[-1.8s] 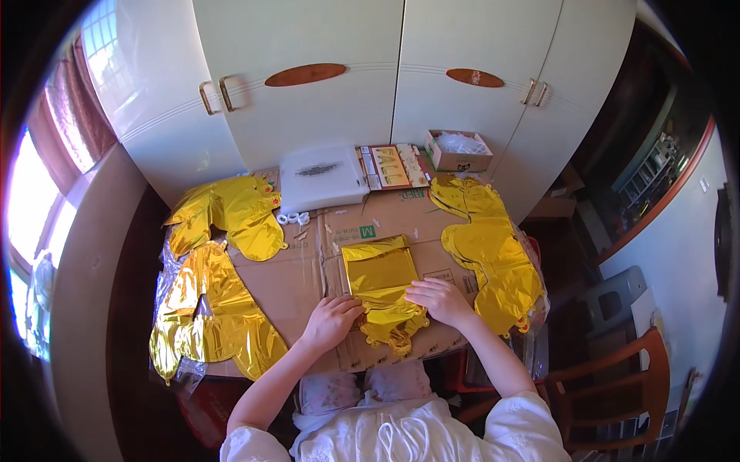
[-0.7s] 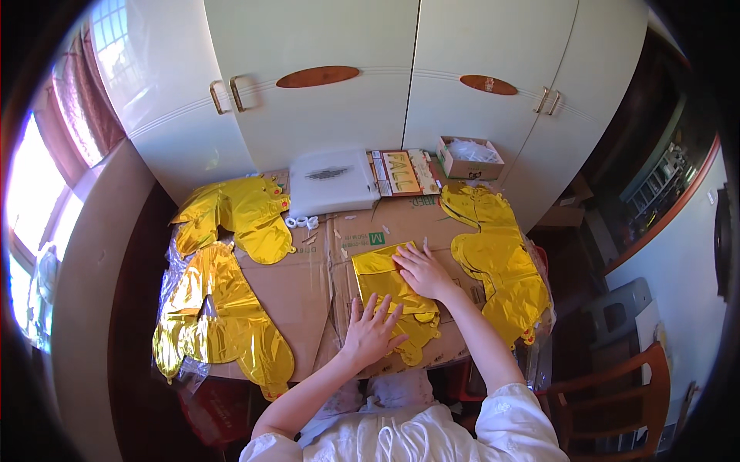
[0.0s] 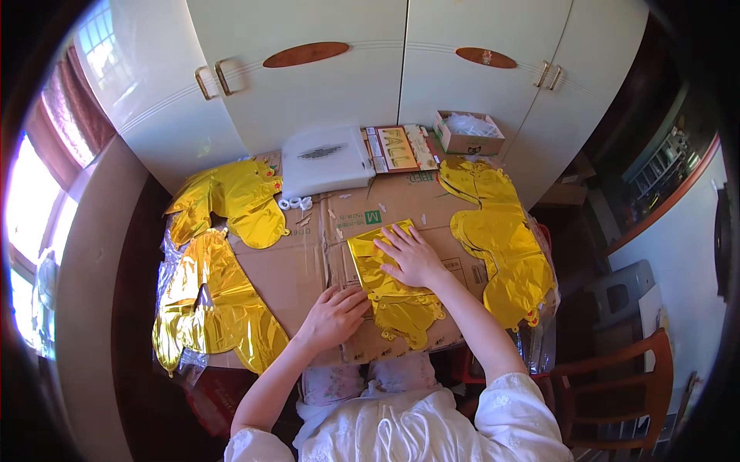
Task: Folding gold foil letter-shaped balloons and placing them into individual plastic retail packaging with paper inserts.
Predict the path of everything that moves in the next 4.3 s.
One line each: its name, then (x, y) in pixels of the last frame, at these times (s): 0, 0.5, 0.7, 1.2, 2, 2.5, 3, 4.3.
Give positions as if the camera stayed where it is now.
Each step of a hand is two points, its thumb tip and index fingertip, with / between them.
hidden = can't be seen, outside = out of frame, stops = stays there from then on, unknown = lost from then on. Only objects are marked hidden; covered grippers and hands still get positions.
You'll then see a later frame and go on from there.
left hand: (361, 318)/(367, 300) (363, 337)/(367, 307) (367, 341)/(369, 310) (371, 342)/(373, 314) (366, 334)/(367, 304) (363, 331)/(370, 308) (368, 346)/(378, 327) (351, 285)/(351, 261)
right hand: (382, 266)/(378, 238) (394, 318)/(387, 310) (393, 325)/(385, 318) (391, 325)/(385, 319) (389, 323)/(378, 309) (391, 323)/(379, 310) (390, 323)/(379, 312) (392, 325)/(375, 320)

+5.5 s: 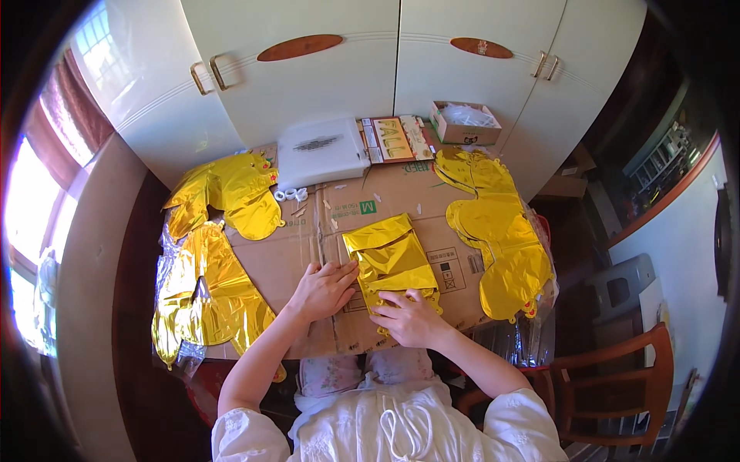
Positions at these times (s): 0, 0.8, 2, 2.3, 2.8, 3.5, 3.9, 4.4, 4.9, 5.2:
left hand: (352, 290)/(356, 270) (389, 294)/(394, 269) (416, 308)/(425, 270) (417, 306)/(419, 263) (416, 304)/(421, 265) (418, 305)/(421, 263) (417, 305)/(419, 263) (412, 295)/(412, 261) (388, 269)/(373, 229) (387, 270)/(370, 230)
right hand: (387, 326)/(376, 318) (434, 300)/(428, 288) (434, 288)/(430, 284) (430, 291)/(428, 288) (430, 295)/(428, 287) (430, 266)/(426, 256) (414, 232)/(406, 217) (400, 247)/(394, 229) (400, 255)/(393, 234) (404, 256)/(395, 235)

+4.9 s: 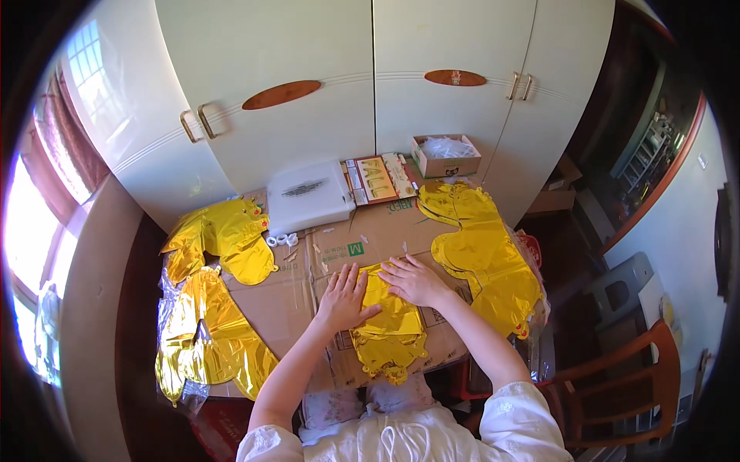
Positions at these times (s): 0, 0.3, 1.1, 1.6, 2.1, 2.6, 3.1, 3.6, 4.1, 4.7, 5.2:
folded gold foil balloon bundle: (385, 319) (386, 317) (385, 327) (384, 332) (381, 339) (378, 334) (379, 336) (380, 342) (379, 334) (379, 327) (381, 329)
left hand: (379, 307)/(362, 269) (378, 307)/(360, 270) (353, 308)/(351, 282) unknown
right hand: (389, 291)/(381, 272) (393, 292)/(384, 272) (379, 300)/(376, 271) (385, 318)/(382, 282) (398, 325)/(390, 295) (402, 336)/(389, 291) (413, 355)/(391, 304) (424, 378)/(396, 348) (414, 363)/(406, 346) (410, 347)/(420, 332) (411, 338)/(416, 325)

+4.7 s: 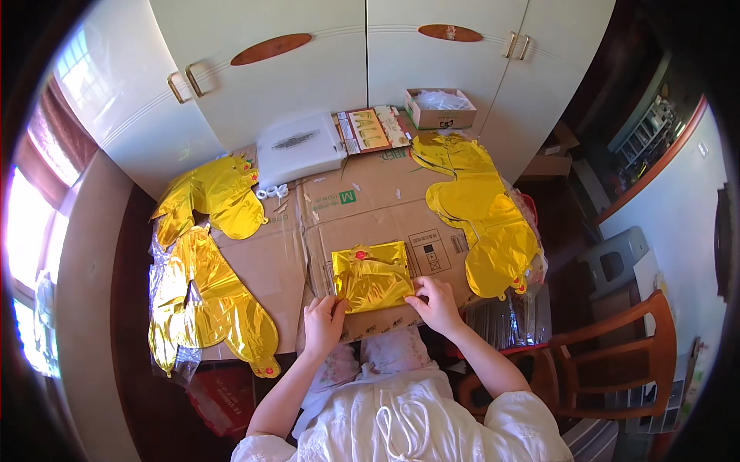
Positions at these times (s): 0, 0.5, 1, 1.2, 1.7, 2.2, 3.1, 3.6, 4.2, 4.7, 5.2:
left hand: (344, 302)/(341, 305) (344, 299)/(336, 292) (343, 300)/(336, 289) (343, 299)/(337, 291) (343, 299)/(337, 292) (340, 300)/(335, 294) (402, 335)/(381, 293) (337, 315)/(337, 314) (338, 315)/(333, 313) (411, 321)/(399, 282) (410, 325)/(399, 283)
right hand: (405, 299)/(415, 283) (406, 290)/(411, 276) (408, 292)/(405, 284) (409, 296)/(404, 289) (408, 305)/(400, 299) (405, 309)/(398, 301) (407, 309)/(399, 300) (407, 308)/(399, 300) (407, 308)/(400, 301) (408, 312)/(404, 304) (410, 312)/(400, 300)

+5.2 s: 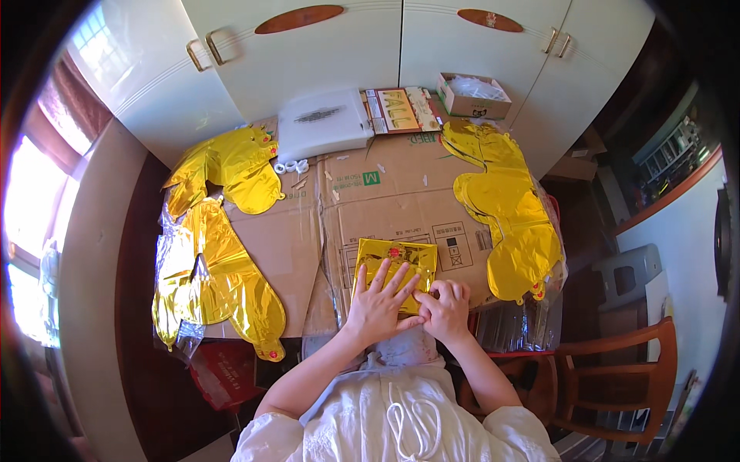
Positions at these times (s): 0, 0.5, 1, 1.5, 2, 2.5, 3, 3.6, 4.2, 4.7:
folded gold foil balloon bundle: (395, 275) (394, 277) (392, 276) (392, 275) (393, 276) (394, 276) (393, 277) (395, 288) (398, 234) (393, 235)
right hand: (425, 306)/(416, 292) (433, 313)/(437, 306) (424, 312)/(423, 316) (426, 300)/(427, 304) (430, 292)/(427, 301) (429, 314)/(428, 302) (424, 325)/(418, 309) (425, 330)/(418, 322) (432, 211)/(433, 200) (421, 212)/(427, 199)

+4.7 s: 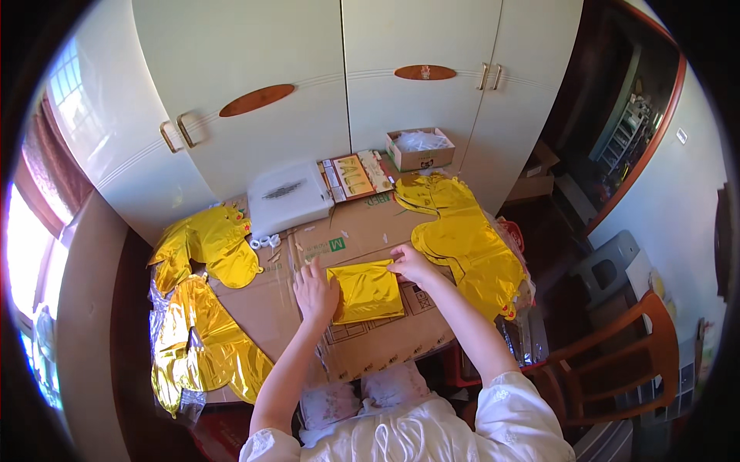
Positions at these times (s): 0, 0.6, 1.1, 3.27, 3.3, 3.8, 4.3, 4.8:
folded gold foil balloon bundle: (365, 291) (364, 293) (365, 293) (351, 317) stops
FALL printed paper insert: (356, 176) (356, 176) (356, 176) (350, 216) (352, 217) (340, 261) (420, 201) (397, 242)
left hand: (334, 276)/(322, 261) (394, 304)/(377, 271) (382, 306)/(359, 270) (324, 326)/(304, 300) (319, 321)/(304, 298) (297, 294)/(301, 289) (347, 313)/(327, 283) (350, 283)/(359, 259)
right hand: (387, 266)/(391, 253) (392, 263)/(397, 250) (372, 287)/(373, 261) (405, 212)/(405, 209) (406, 223)/(406, 220) (412, 258)/(408, 243) (459, 223)/(456, 204) (434, 235)/(402, 225)

